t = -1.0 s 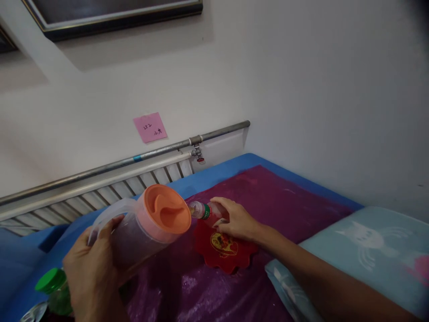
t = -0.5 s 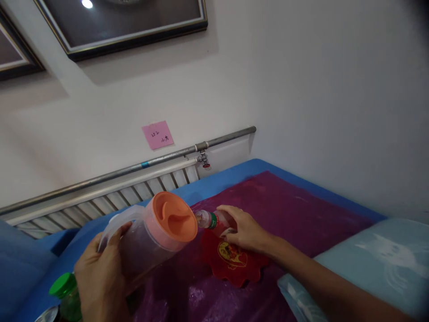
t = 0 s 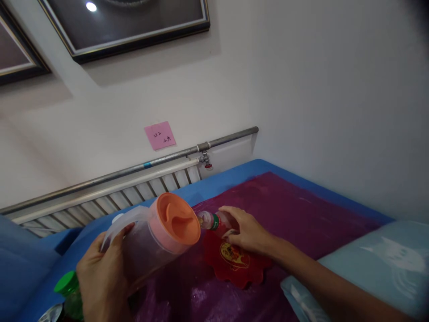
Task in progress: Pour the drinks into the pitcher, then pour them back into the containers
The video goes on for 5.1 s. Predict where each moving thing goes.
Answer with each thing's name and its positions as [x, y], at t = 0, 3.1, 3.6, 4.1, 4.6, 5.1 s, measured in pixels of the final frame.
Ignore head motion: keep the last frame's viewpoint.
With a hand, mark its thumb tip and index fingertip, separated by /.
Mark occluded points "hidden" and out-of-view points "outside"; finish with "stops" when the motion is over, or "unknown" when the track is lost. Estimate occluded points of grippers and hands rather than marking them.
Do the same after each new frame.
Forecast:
clear pitcher with orange lid: [151, 239] hidden [163, 236] stops
clear bottle with green neck band: [223, 224] [233, 212] [233, 204] [236, 215] [227, 218] [226, 222]
white bottle cap: hidden outside outside [221, 285] [211, 201] [209, 204]
right hand: [230, 235]/[217, 211] [235, 222]/[230, 197] [237, 222]/[232, 194] [239, 224]/[231, 195] [230, 232]/[221, 201] [231, 239]/[219, 206]

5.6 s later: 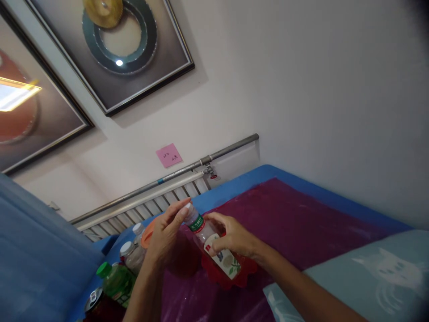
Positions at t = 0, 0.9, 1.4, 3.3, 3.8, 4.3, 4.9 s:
clear bottle with green neck band: [213, 244] [250, 197] [256, 200] [246, 184] stops
white bottle cap: [188, 211] [240, 175] [249, 179] [239, 166] stops
green soda bottle: [119, 285] [119, 285] [119, 285] [119, 285] [119, 285] [126, 286] [176, 293]
green bottle cap: [103, 269] [103, 269] [103, 269] [103, 269] [103, 269] [106, 267] [132, 273]
left hand: [189, 207]/[189, 201] outside/[258, 313] outside unknown
right hand: [210, 252]/[200, 223] [243, 200]/[249, 184] [251, 203]/[253, 187] [244, 214]/[245, 206] [243, 217]/[243, 211] [241, 218]/[240, 213] [205, 297]/[195, 252]

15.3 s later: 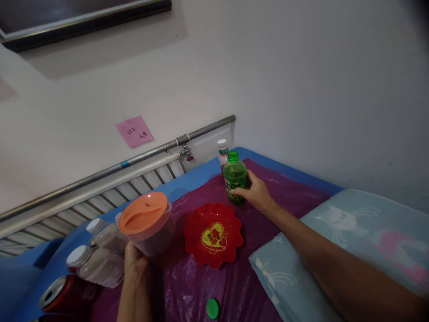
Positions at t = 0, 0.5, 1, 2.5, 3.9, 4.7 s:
green soda bottle: [235, 179] [264, 179] [285, 182] [258, 193] [253, 178] [228, 179]
green bottle cap: [212, 309] [212, 309] [212, 309] [226, 185] [237, 157] [227, 155]
right hand: [231, 188]/[233, 172] [234, 187]/[237, 170] [236, 187]/[237, 169] [231, 206]/[221, 182] [236, 187]/[238, 168] [250, 188]/[244, 181]

